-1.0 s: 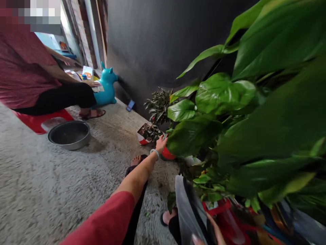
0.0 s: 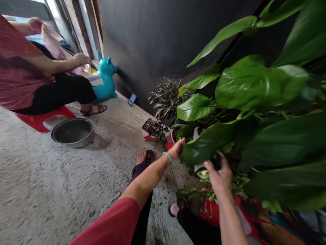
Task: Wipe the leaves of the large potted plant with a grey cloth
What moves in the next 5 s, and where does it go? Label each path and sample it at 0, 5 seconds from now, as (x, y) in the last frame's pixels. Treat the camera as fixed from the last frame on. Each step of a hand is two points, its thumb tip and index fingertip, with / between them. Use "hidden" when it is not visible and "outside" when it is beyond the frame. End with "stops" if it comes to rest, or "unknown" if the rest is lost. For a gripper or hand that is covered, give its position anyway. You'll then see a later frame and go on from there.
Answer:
left hand: (185, 139)/(191, 143) (183, 141)/(185, 136)

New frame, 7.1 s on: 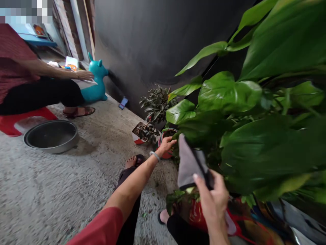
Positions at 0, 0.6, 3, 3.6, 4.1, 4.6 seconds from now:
grey cloth with black trim: (191, 165) hidden outside outside outside hidden
left hand: (179, 139)/(177, 139) (177, 140)/(177, 140) (277, 176)/(273, 159) (302, 176)/(285, 167) (245, 170)/(228, 159) outside/(273, 160)
right hand: (197, 173)/(204, 170) (200, 165)/(209, 161) outside outside unknown

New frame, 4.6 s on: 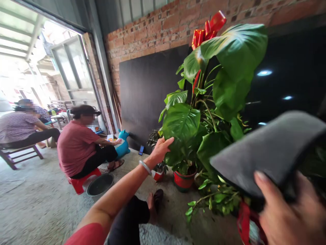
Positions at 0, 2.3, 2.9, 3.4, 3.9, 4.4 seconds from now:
grey cloth with black trim: (267, 153) (172, 174) (170, 153) (176, 152) (182, 146) (168, 182)
left hand: (176, 138)/(177, 140) (172, 170)/(171, 164) (170, 143)/(171, 140) (173, 146)/(174, 143) (178, 149)/(179, 141) (166, 183)/(176, 175)
right hand: (255, 173)/(268, 162) (174, 211)/(173, 207) (175, 158)/(175, 158) (183, 164)/(182, 164) unknown

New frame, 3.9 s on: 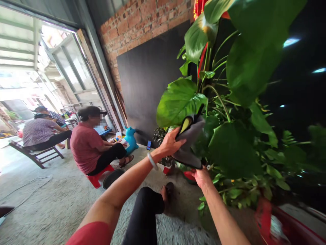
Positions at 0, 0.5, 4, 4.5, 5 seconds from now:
grey cloth with black trim: (188, 142) (175, 182) (200, 202) (212, 193) (205, 164)
left hand: (184, 145)/(185, 135) (173, 182)/(183, 173) (198, 191)/(205, 180) (215, 191)/(220, 176) (207, 158)/(204, 144)

